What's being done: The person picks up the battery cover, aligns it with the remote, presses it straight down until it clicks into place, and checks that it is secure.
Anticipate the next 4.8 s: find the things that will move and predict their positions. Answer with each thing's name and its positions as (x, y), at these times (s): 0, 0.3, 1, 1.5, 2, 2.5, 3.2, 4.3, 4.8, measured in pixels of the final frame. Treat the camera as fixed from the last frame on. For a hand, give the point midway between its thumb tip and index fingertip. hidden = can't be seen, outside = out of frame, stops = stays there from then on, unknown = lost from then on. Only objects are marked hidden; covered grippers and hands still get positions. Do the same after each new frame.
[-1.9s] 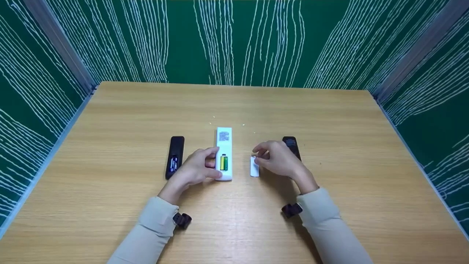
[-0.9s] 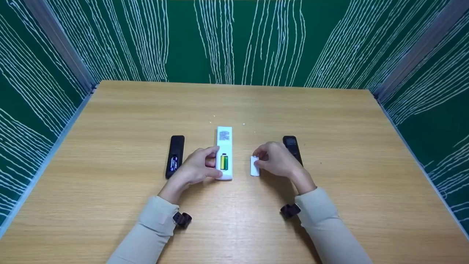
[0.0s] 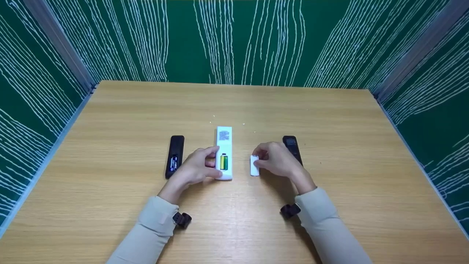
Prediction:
white battery cover: (254, 166) (254, 166) (254, 166) (253, 164) (250, 159) (243, 156) (232, 156) (224, 159) (224, 160)
right hand: (263, 159) (264, 159) (264, 156) (262, 153) (262, 149) (254, 146) (243, 145) (237, 148) (236, 150)

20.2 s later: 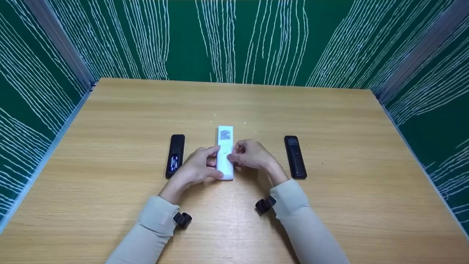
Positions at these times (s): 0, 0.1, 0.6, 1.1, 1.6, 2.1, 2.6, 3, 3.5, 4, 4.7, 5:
left hand: (230, 159) (230, 158) (230, 159) (230, 159) (230, 159) (230, 159) (230, 160) (230, 159) (230, 159) (229, 155) (202, 144) (188, 148)
right hand: (241, 156) (241, 156) (241, 155) (241, 157) (241, 158) (241, 160) (241, 160) (241, 159) (241, 158) (242, 153) (240, 148) (236, 146)

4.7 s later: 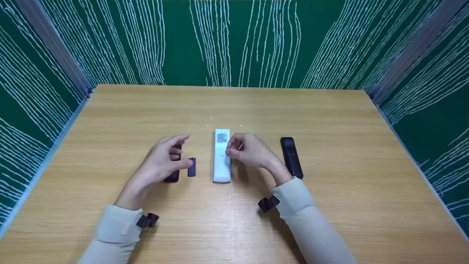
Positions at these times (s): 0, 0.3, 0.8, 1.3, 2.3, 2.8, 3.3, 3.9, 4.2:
left hand: (199, 148) (185, 151) (180, 154) (179, 153) (179, 160) (178, 163) stops
right hand: (237, 151) (233, 148) (221, 149) (210, 151) (202, 154) stops

